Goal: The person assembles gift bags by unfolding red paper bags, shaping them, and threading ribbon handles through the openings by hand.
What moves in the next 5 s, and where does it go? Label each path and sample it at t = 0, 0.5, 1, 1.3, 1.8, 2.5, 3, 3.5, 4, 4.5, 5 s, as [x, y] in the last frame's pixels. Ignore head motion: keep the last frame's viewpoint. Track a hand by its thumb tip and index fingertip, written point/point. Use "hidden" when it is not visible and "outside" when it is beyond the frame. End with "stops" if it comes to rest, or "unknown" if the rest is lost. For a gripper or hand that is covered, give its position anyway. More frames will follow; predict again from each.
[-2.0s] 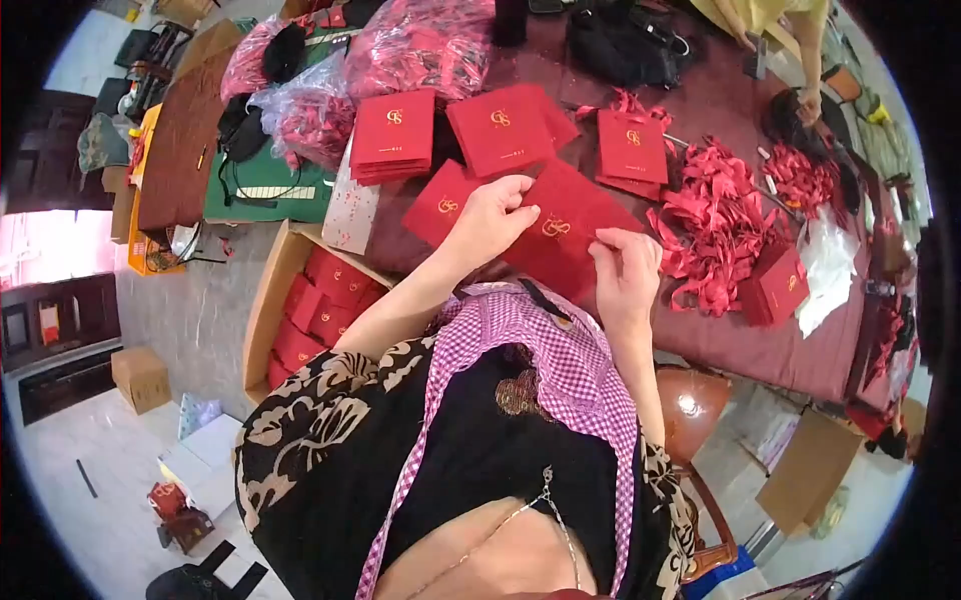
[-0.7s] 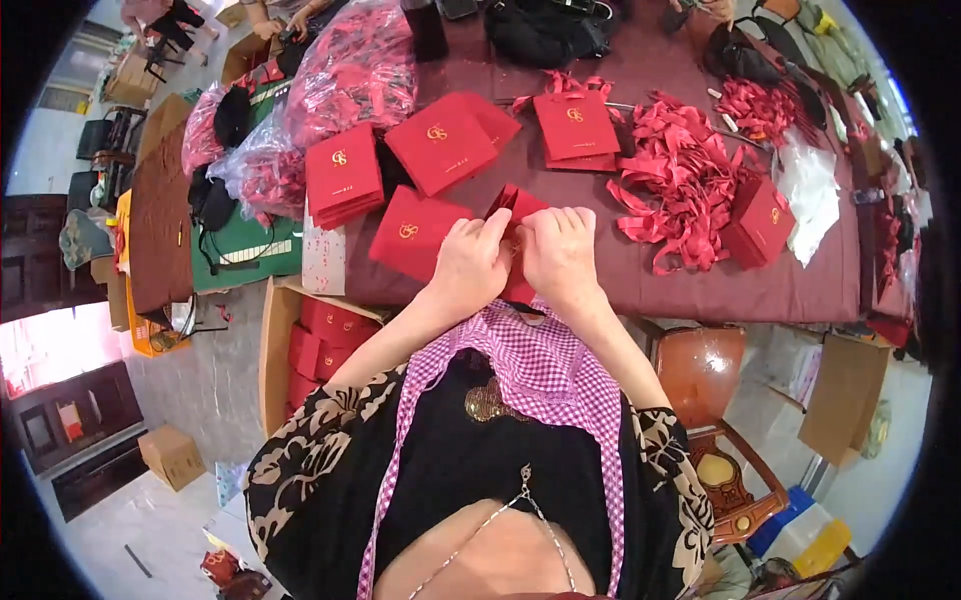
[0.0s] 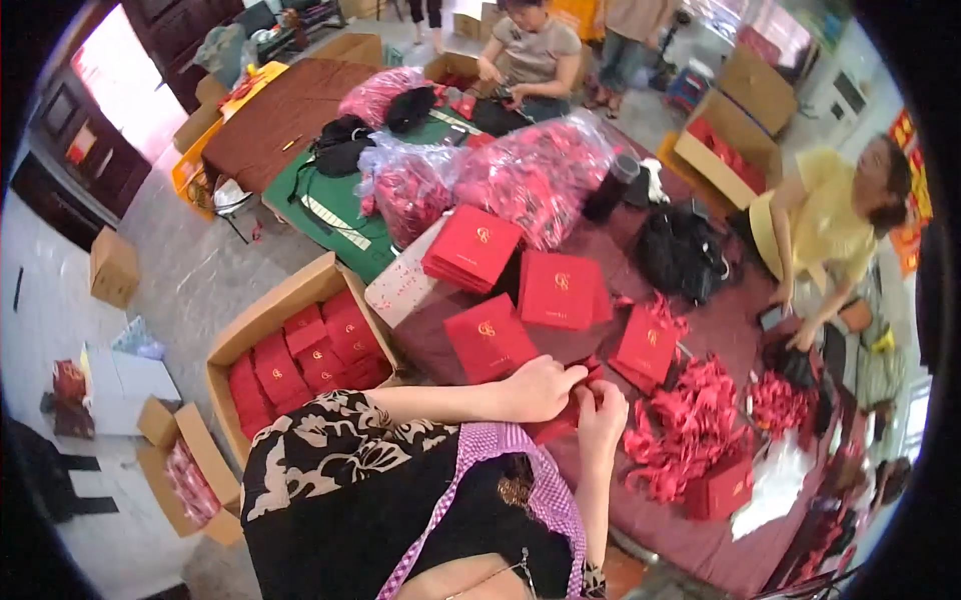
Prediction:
red paper gift bag with gold logo: [565, 408] [561, 410] [529, 378] [536, 381] [539, 381] [547, 398] [559, 413] [557, 408] [551, 412] [574, 414] [573, 381]
red satin ribbon handle: [590, 364] [589, 364] [555, 376] [562, 384] [566, 386] hidden hidden hidden [560, 367] [587, 381] [587, 376]
left hand: [568, 393]/[579, 376] [567, 387]/[579, 370] [515, 349]/[524, 328] [519, 354]/[527, 333] [523, 353]/[534, 332] [547, 355]/[562, 340] [553, 384]/[576, 377] [556, 391]/[569, 385] [543, 339]/[551, 337] [542, 402]/[545, 388] [545, 374]/[547, 366]
right hand: [586, 389]/[592, 389] [580, 384]/[585, 387] [641, 375]/[652, 351] [637, 363]/[648, 342] [621, 374]/[632, 353] [575, 369]/[581, 355] [587, 393]/[589, 377] [582, 398]/[581, 387] [586, 410]/[586, 403] [604, 395]/[605, 385] [589, 387]/[609, 376]

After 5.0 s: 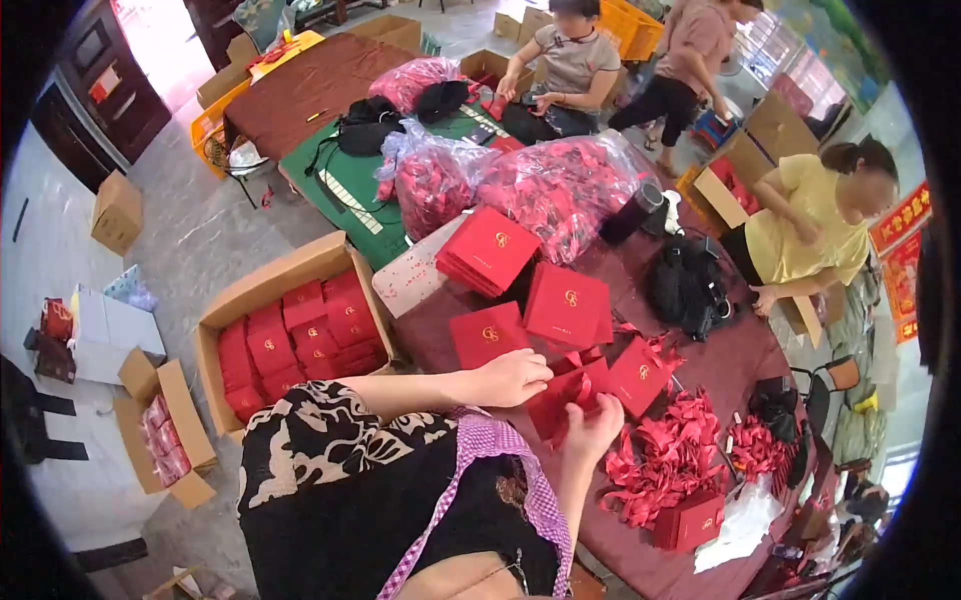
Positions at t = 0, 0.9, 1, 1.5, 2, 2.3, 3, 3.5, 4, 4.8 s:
red paper gift bag with gold logo: [568, 399] [548, 401] [550, 401] [566, 406] [599, 368] [620, 371] [628, 390] [622, 406] [621, 415] [596, 439]
red satin ribbon handle: [581, 396] [590, 407] [596, 414] [609, 401] [610, 368] [628, 356] [639, 374] [630, 393] [625, 398] [601, 419]
left hand: [542, 389]/[545, 381] [530, 379]/[526, 374] [532, 379]/[528, 374] [544, 372]/[543, 369] [565, 349]/[572, 346] [583, 354]/[590, 350] [586, 378]/[594, 367] [576, 377]/[582, 369] [580, 396]/[589, 393] [560, 413]/[570, 414]
right hand: [582, 407]/[602, 399] [607, 432]/[612, 416] [617, 431]/[617, 422] [653, 431]/[652, 420] [590, 400]/[595, 392] [592, 392]/[598, 391] [591, 400]/[593, 400] [583, 404]/[588, 413] [579, 412]/[583, 421] [555, 427]/[559, 434]

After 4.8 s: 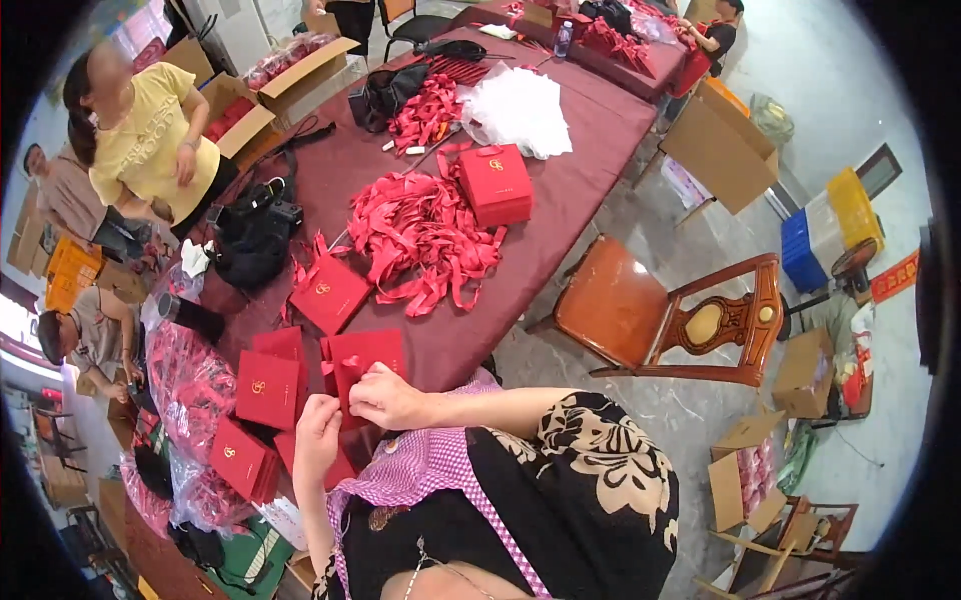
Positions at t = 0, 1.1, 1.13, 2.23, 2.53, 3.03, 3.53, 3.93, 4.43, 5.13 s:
red paper gift bag with gold logo: [366, 364] [386, 391] [386, 391] [372, 398] [369, 388] [360, 428] [353, 394] [352, 405] [353, 402] [358, 393]
red satin ribbon handle: [344, 364] hidden hidden [318, 375] [323, 366] [320, 396] [303, 400] [304, 405] [304, 402] [321, 377]
red satin ribbon handle: hidden hidden hidden hidden hidden hidden [478, 294] [468, 306] [387, 335] [384, 351]
left hand: [340, 414]/[339, 403] [337, 417]/[337, 412] [336, 416]/[336, 412] [279, 379]/[286, 380] [292, 389]/[292, 378] [335, 408]/[330, 394] [326, 412]/[321, 407] [325, 413]/[322, 404] [325, 409]/[321, 398] [335, 393]/[322, 380]
right hand: [356, 414]/[363, 409] [360, 414]/[359, 410] [359, 414]/[358, 410] [358, 376]/[353, 370] [349, 361]/[346, 356] [347, 391]/[335, 391] [484, 282]/[481, 273] [481, 305]/[481, 300] [386, 376]/[373, 367] [374, 376]/[365, 375]

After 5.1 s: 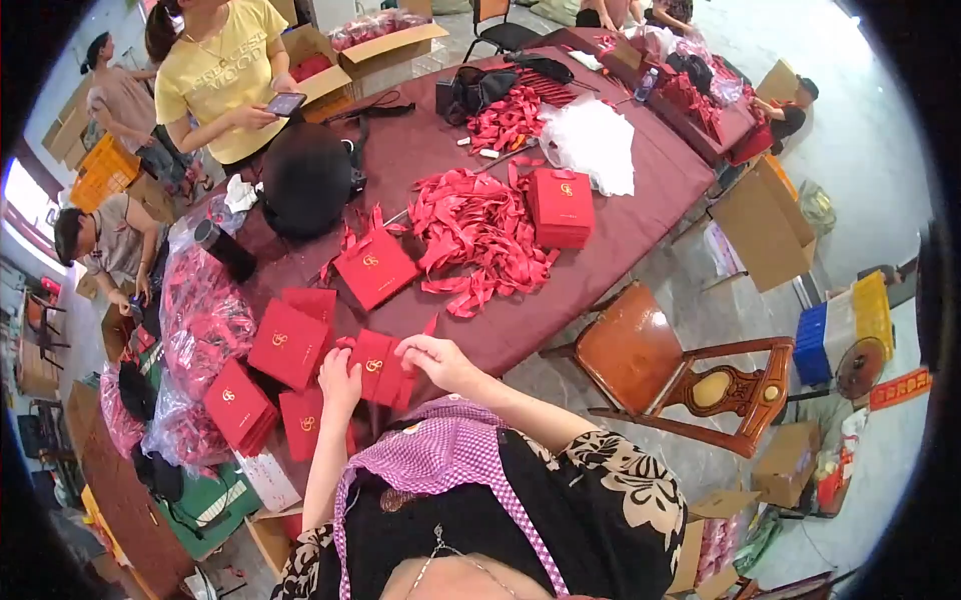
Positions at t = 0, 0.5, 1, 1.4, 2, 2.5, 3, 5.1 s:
red paper gift bag with gold logo: [381, 371] [365, 375] [365, 375] [365, 375] [387, 368] [389, 375] [381, 370] [403, 362]
red satin ribbon handle: [344, 345] [328, 357] [328, 357] [328, 357] [343, 343] hidden hidden hidden
red satin ribbon handle: [425, 336] [418, 336] [415, 346] [412, 347] [422, 342] [431, 337] [426, 335] [439, 318]
left hand: [354, 364]/[344, 348] [275, 564]/[259, 521] unknown
right hand: [407, 358]/[397, 355] [406, 370]/[403, 357] [417, 370]/[408, 360] [427, 355]/[425, 346] [428, 364]/[424, 359] [419, 373]/[416, 370] [413, 374]/[410, 372] [421, 354]/[419, 346]

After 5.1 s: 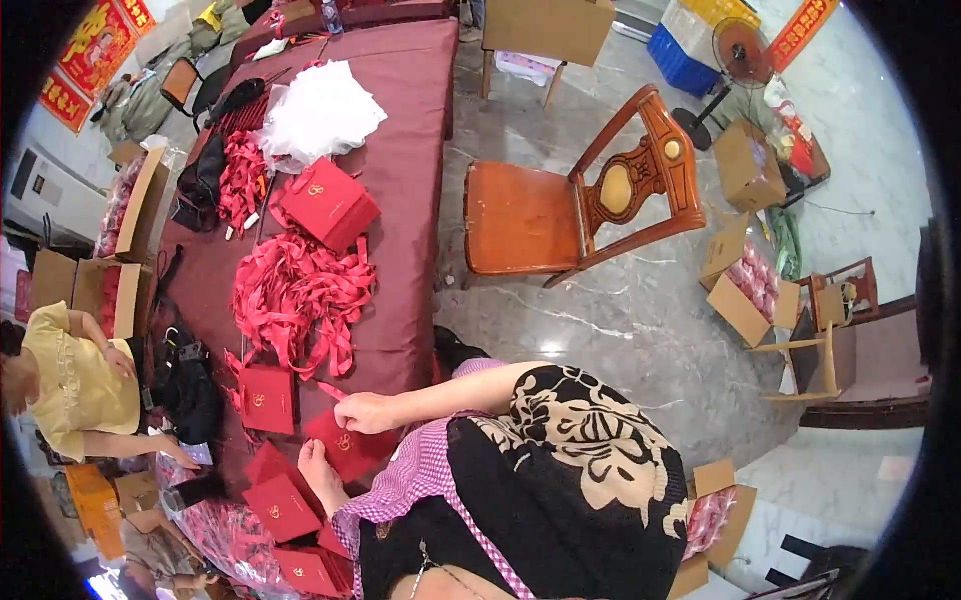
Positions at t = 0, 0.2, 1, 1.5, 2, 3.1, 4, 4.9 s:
red paper gift bag with gold logo: [350, 441] [349, 440] [349, 436] [354, 448] [331, 465] [320, 486] [325, 482] [332, 485]
left hand: [317, 440]/[319, 437] [317, 437]/[319, 434] [318, 432]/[315, 426] [320, 441]/[314, 432] [308, 467]/[298, 453] [308, 487]/[295, 474] [310, 484]/[301, 474] [314, 485]/[303, 473]
right hand: [351, 427]/[344, 423] [351, 424]/[346, 420] [336, 419]/[331, 417] [335, 418]/[335, 417] [328, 449]/[319, 448] [307, 473]/[299, 470] [309, 465]/[304, 463] [317, 473]/[311, 473]

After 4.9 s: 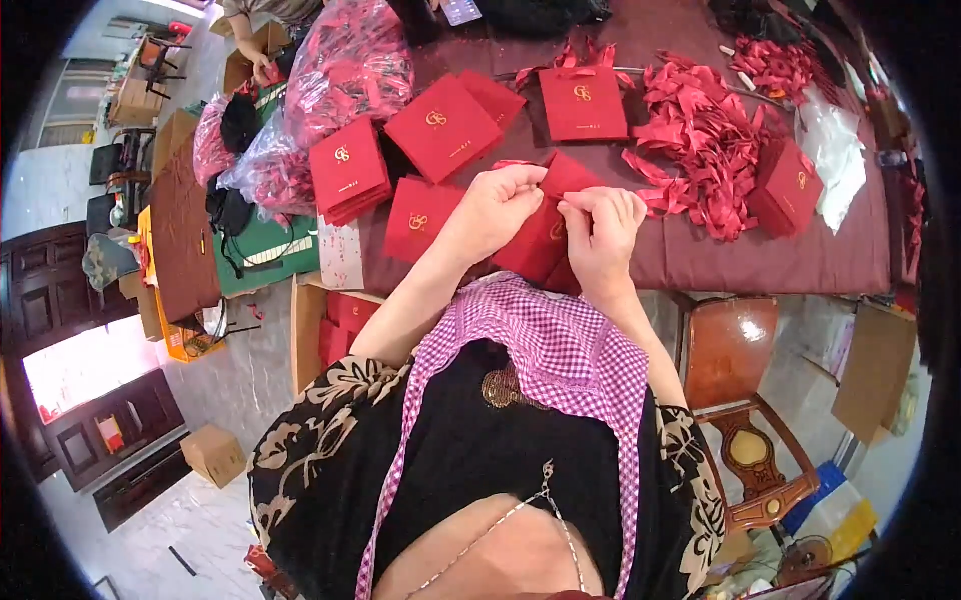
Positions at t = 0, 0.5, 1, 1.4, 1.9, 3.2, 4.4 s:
red paper gift bag with gold logo: [547, 222] [557, 222] [552, 238] [576, 221] [582, 218] [541, 246] [571, 226]
red satin ribbon handle: hidden hidden hidden hidden hidden [506, 184] [589, 192]
left hand: [538, 195]/[546, 175] [550, 192]/[555, 173] [553, 194]/[562, 179] [558, 192]/[569, 178] [554, 207]/[560, 202] [475, 151]/[483, 144] [532, 193]/[529, 188]
right hand: [566, 205]/[574, 202] [575, 197]/[583, 197] [572, 206]/[581, 206] [587, 206]/[596, 208] [569, 226]/[583, 225] [578, 247]/[573, 240] [596, 225]/[609, 221]

